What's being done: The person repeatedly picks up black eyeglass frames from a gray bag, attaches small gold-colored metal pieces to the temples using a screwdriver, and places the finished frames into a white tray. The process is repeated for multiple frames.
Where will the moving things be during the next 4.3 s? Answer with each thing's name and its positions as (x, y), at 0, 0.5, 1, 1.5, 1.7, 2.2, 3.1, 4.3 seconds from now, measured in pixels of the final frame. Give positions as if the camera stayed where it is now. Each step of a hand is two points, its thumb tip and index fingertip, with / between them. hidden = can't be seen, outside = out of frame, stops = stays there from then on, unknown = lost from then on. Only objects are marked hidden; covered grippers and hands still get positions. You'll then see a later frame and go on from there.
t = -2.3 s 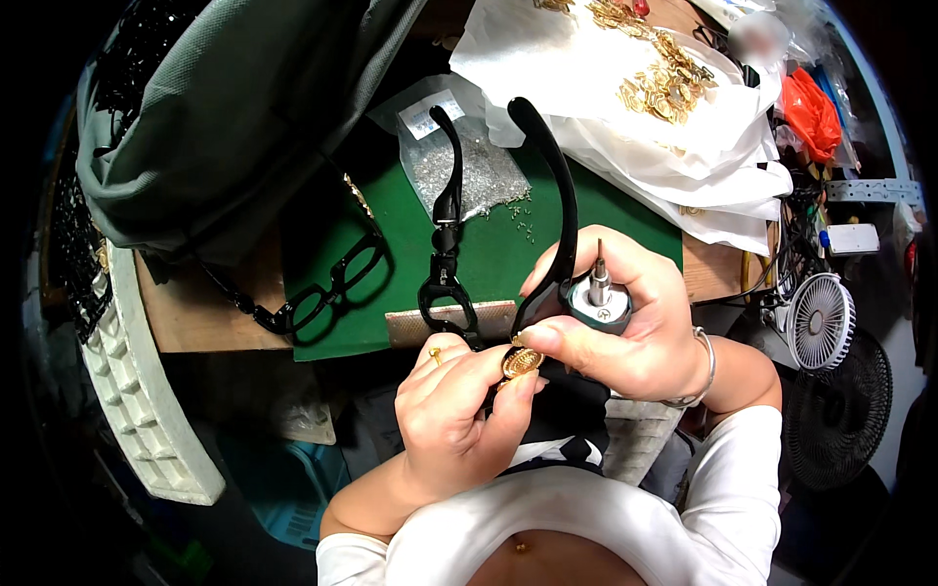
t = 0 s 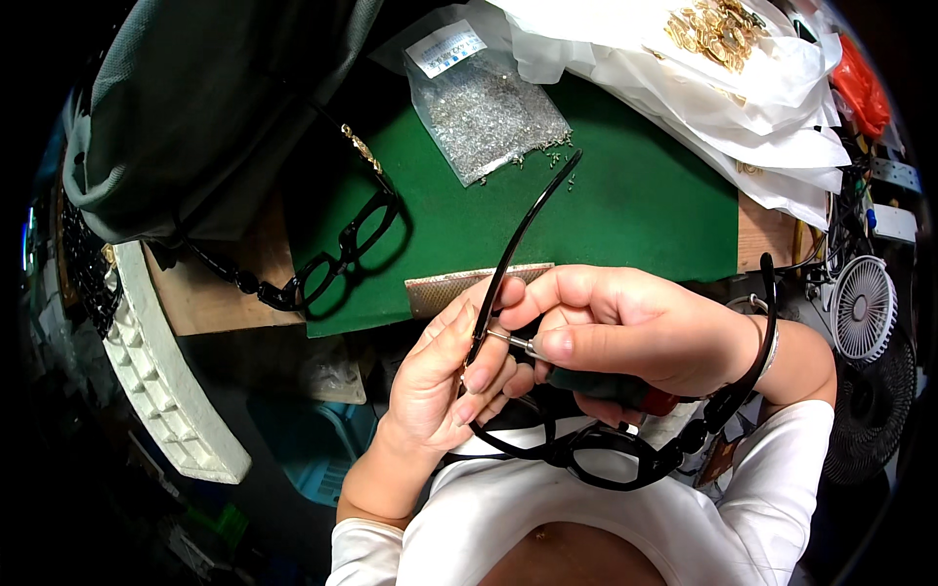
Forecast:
black eyeglass frame: (557, 447) (564, 442) (587, 404) (564, 410) (557, 416) (566, 428) (536, 374) (148, 406)
black eyeglass frame with gold trim: (342, 261) (342, 261) (342, 261) (342, 261) (342, 261) (342, 261) (342, 261) (136, 409)
electric screwdriver: (598, 381) (621, 340) (626, 214) (606, 216) (605, 245) (591, 363) (610, 269) (618, 233)
gold metal ornament: hidden hidden (478, 357) (457, 325) (458, 315) (479, 317) (477, 352) (165, 372)
left hand: (456, 302)/(515, 277) (443, 303)/(504, 291) (444, 366)/(509, 298) (447, 303)/(504, 258) (448, 300)/(503, 259) (455, 301)/(517, 268) (470, 341)/(457, 297) (170, 425)/(163, 407)
right hand: (549, 337)/(523, 340) (588, 342)/(555, 321) (607, 236)/(593, 197) (615, 238)/(591, 196) (592, 261)/(571, 234) (555, 340)/(520, 346) (572, 272)/(560, 244) (601, 206)/(594, 200)

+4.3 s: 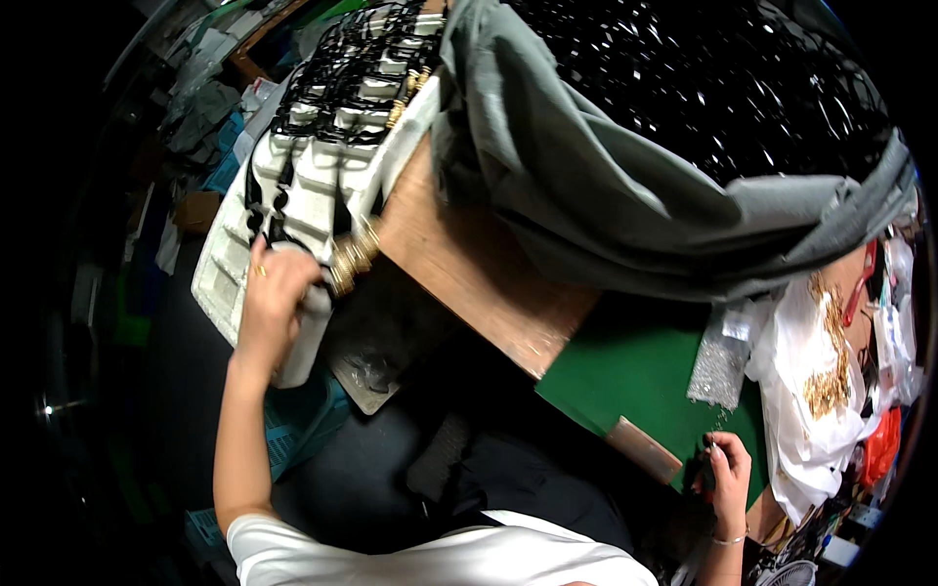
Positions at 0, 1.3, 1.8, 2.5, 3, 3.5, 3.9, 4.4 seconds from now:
black eyeglass frame: hidden hidden hidden (672, 453) (699, 451) (685, 456) (674, 449) (672, 471)
electric screwdriver: (708, 466) (697, 467) (708, 471) (818, 399) (756, 478) (752, 464) (738, 478) (727, 486)
gold metal ornament: hidden hidden hidden hidden (721, 472) (698, 474) (671, 471) (646, 458)
left hand: (293, 290)/(314, 275) (657, 40)/(634, 18) outside (692, 447)/(660, 406) (682, 490)/(704, 453) (685, 481)/(698, 468) (675, 477)/(676, 472) (663, 469)/(641, 410)
right hand: (713, 447)/(708, 442) (704, 456)/(697, 453) (700, 472)/(696, 458) (811, 402)/(817, 394) (733, 482)/(737, 478) (719, 468)/(730, 458) (717, 489)/(728, 454) (710, 450)/(721, 429)

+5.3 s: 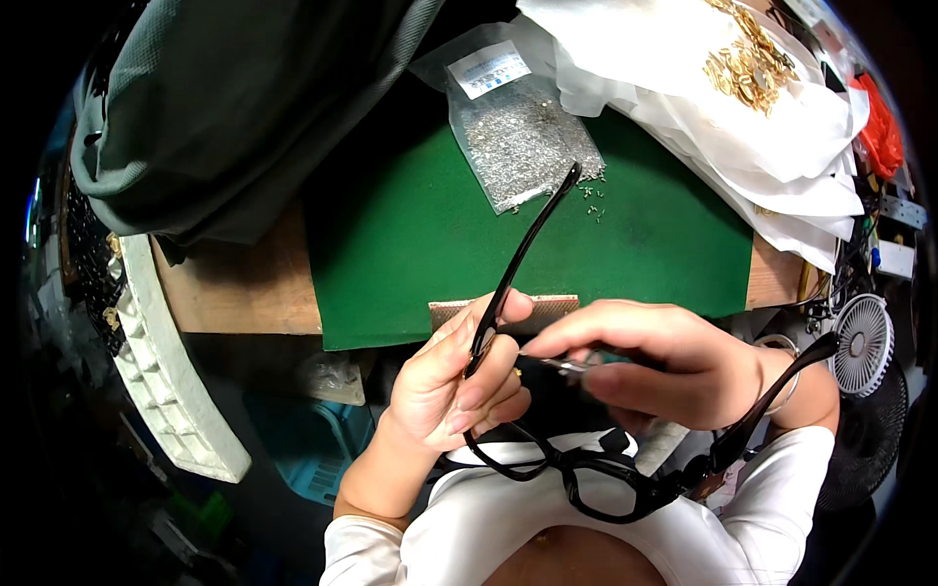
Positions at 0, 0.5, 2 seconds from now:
black eyeglass frame: (554, 457) (561, 456) (568, 428)
electric screwdriver: (616, 377) (610, 399) (621, 220)
left hand: (454, 323)/(522, 292) (471, 325)/(537, 299) (458, 300)/(517, 264)
right hand: (596, 370)/(549, 348) (567, 368)/(534, 357) (628, 246)/(604, 202)

